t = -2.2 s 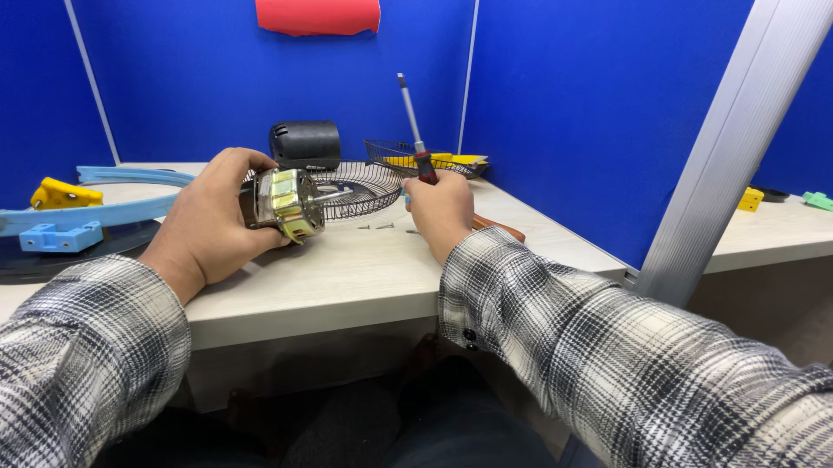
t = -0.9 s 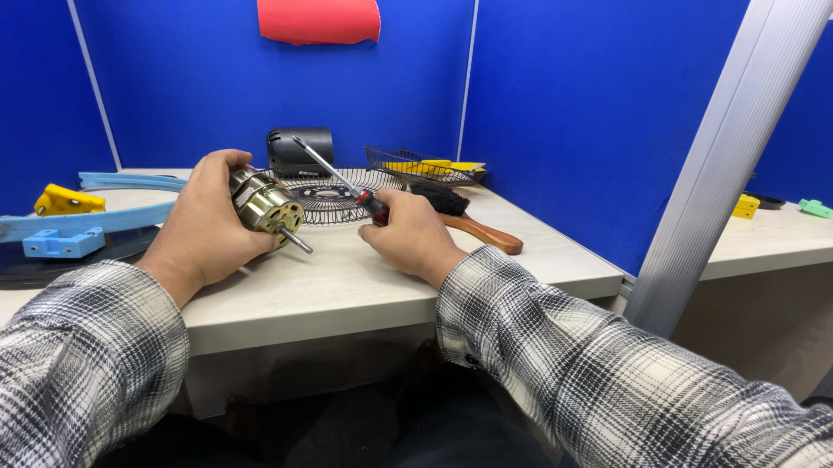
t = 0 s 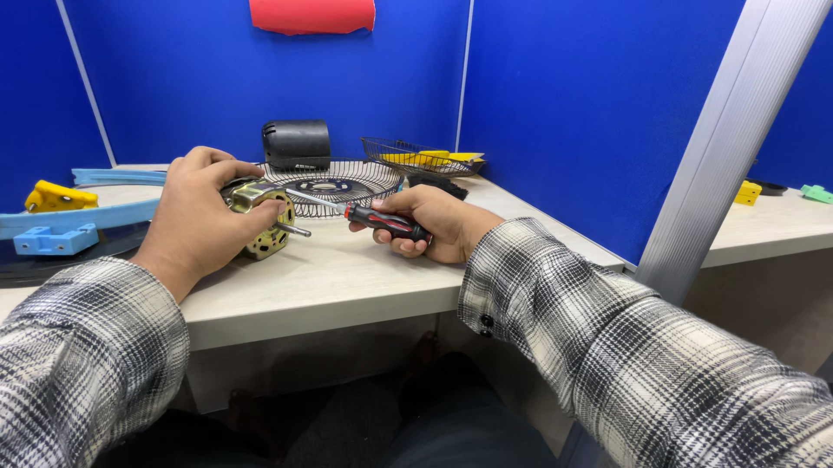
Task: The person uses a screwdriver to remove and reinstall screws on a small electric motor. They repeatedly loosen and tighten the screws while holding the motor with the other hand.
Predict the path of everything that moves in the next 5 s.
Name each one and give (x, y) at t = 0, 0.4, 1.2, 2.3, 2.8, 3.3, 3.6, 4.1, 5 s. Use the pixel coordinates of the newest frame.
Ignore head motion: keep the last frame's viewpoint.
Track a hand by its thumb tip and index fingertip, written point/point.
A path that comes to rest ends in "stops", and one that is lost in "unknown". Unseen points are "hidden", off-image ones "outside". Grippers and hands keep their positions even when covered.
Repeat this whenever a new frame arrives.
red and black screwdriver: (354, 213) (346, 219) (346, 213) (348, 215) (347, 214) (347, 205) (339, 207) (320, 204) (346, 205)
left hand: (277, 211)/(257, 180) (268, 215)/(248, 177) (269, 215)/(249, 177) (270, 218)/(253, 180) (271, 218)/(252, 180) (262, 218)/(251, 183) (262, 215)/(248, 182) (259, 220)/(245, 183) (266, 217)/(249, 181)
right hand: (379, 201)/(358, 229) (360, 206)/(345, 239) (363, 199)/(343, 232) (362, 202)/(348, 231) (362, 201)/(350, 230) (351, 193)/(356, 222) (331, 196)/(342, 226) (328, 206)/(351, 228) (349, 198)/(358, 230)

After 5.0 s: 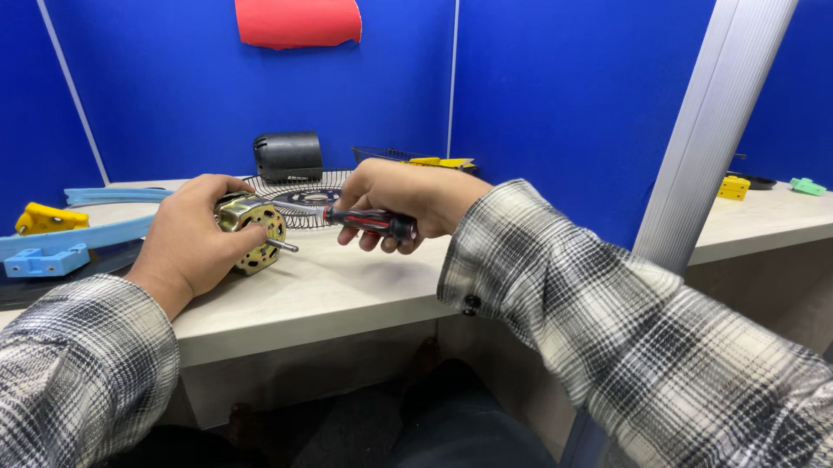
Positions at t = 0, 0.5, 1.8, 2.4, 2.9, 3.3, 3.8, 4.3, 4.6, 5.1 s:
right hand: (342, 209)/(352, 240) (366, 204)/(361, 223) (359, 204)/(367, 190) (388, 189)/(397, 192) (381, 213)/(391, 199) (385, 223)/(394, 201) (385, 220)/(399, 202) (387, 199)/(384, 214) (375, 220)/(393, 193) (382, 204)/(404, 192)

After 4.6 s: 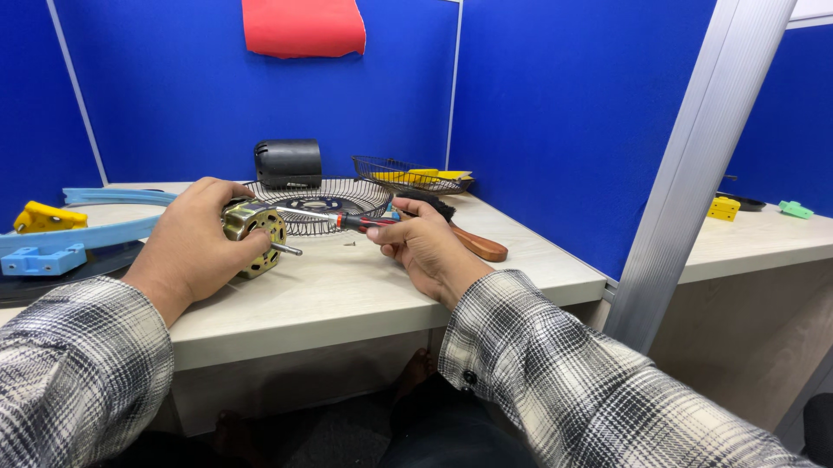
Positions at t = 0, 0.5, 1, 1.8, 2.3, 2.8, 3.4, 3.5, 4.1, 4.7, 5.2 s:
right hand: (375, 228)/(394, 202) (384, 213)/(405, 202) (381, 204)/(385, 225) (378, 204)/(401, 206) (383, 222)/(412, 208) (389, 196)/(406, 213) (386, 210)/(398, 214) (403, 187)/(401, 221) (383, 220)/(399, 204) (382, 223)/(407, 198) (390, 205)/(399, 217)

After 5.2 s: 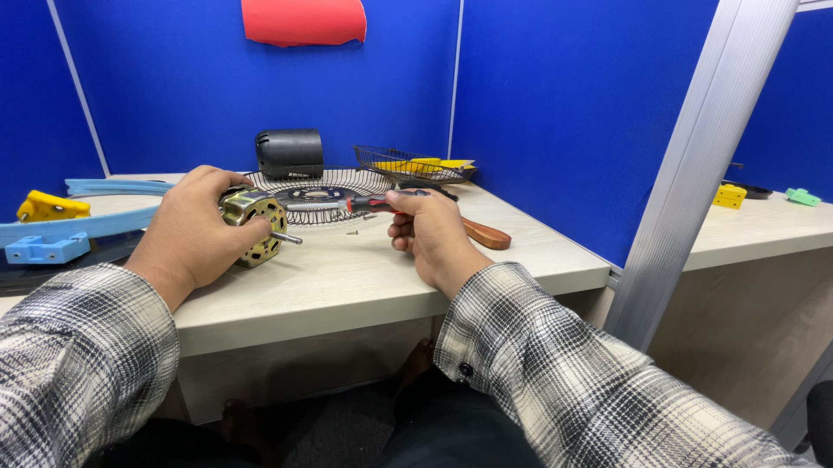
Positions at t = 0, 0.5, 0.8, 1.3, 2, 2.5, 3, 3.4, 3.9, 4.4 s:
red and black screwdriver: (357, 204) (368, 205) (350, 213) (322, 236) (310, 242) stops
left hand: (264, 223)/(244, 187) (265, 240)/(270, 208) (258, 228)/(241, 194) (264, 228)/(240, 184) (264, 228)/(248, 187) (262, 232)/(249, 192) (260, 234)/(236, 182) (260, 233)/(249, 188) (259, 229)/(242, 181) (258, 232)/(235, 182)
right hand: (389, 193)/(399, 205) (394, 204)/(405, 202) (371, 238)/(383, 217) (344, 250)/(354, 230) (278, 183)/(278, 199) stops

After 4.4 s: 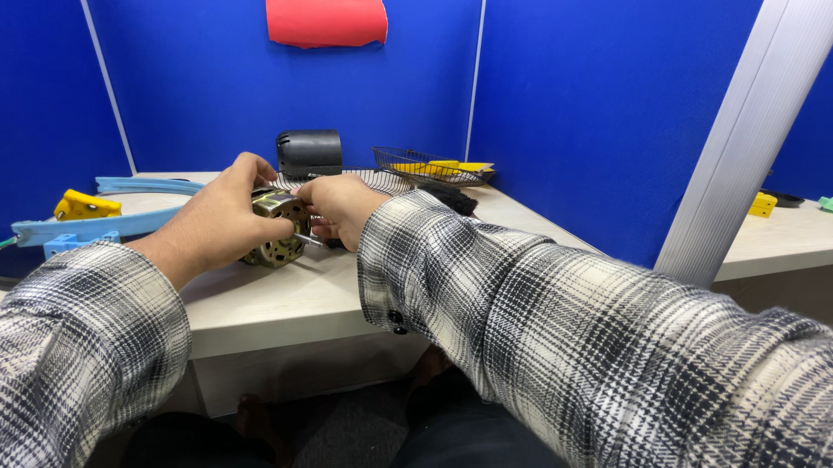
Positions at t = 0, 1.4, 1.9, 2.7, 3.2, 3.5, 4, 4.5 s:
brass-colored electric motor: (275, 227) hidden (195, 217) stops
long silver motor screw: hidden hidden hidden (324, 194) (329, 202) (329, 206) stops
left hand: (283, 231)/(262, 183) (247, 216)/(270, 188) (290, 253)/(303, 247) (311, 188)/(313, 189) (310, 199)/(314, 198) (316, 208)/(318, 201) (310, 202)/(318, 198) (314, 201)/(320, 203)
right hand: (298, 188)/(298, 202) (335, 208)/(350, 211) (355, 214)/(372, 212) (332, 196)/(344, 197) (339, 210)/(340, 197) (343, 206)/(340, 202) (336, 214)/(337, 211) (334, 216)/(336, 214)

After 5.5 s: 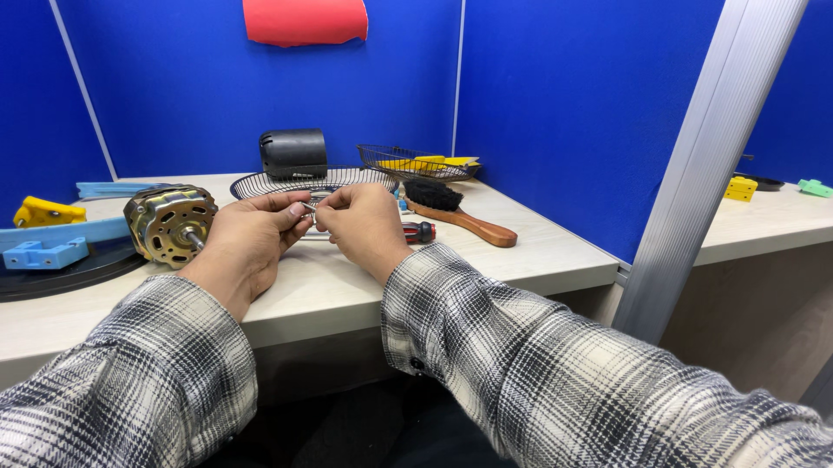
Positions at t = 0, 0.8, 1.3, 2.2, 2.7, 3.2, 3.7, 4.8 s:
left hand: (298, 206)/(308, 200) (297, 201)/(305, 191) (299, 201)/(307, 189) (297, 201)/(303, 187) (295, 202)/(300, 185) (295, 200)/(302, 185) (293, 195)/(291, 178) (293, 201)/(290, 181)

